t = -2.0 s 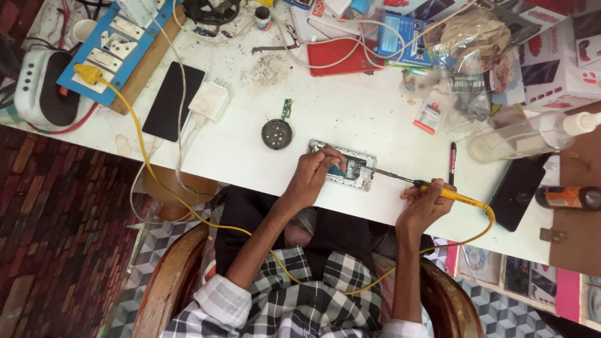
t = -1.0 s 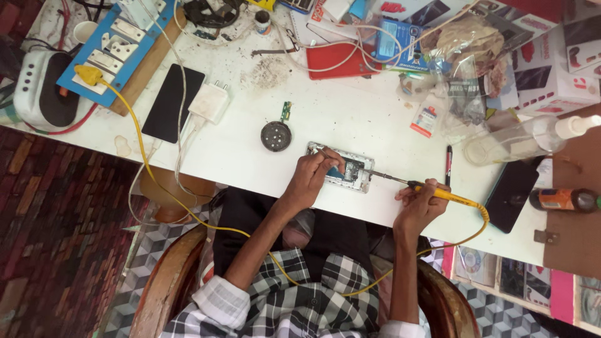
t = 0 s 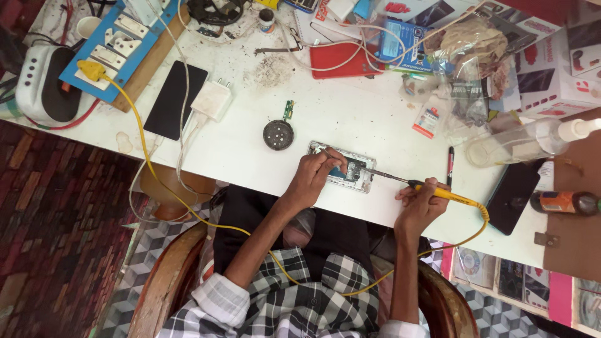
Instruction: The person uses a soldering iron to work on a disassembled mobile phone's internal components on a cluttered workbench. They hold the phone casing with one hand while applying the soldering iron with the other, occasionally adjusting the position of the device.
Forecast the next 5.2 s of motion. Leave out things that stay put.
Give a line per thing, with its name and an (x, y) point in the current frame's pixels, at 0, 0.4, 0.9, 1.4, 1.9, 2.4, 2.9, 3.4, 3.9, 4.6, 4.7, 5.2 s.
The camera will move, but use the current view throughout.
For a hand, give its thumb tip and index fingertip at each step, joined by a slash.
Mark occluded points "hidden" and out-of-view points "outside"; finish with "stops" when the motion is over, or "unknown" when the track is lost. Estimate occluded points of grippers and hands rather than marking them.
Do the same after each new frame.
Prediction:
right hand: (435, 180)/(427, 185) (442, 185)/(434, 192) (439, 184)/(432, 187) (441, 184)/(433, 190) (437, 182)/(431, 187) (442, 188)/(438, 189) (439, 184)/(433, 187) stops

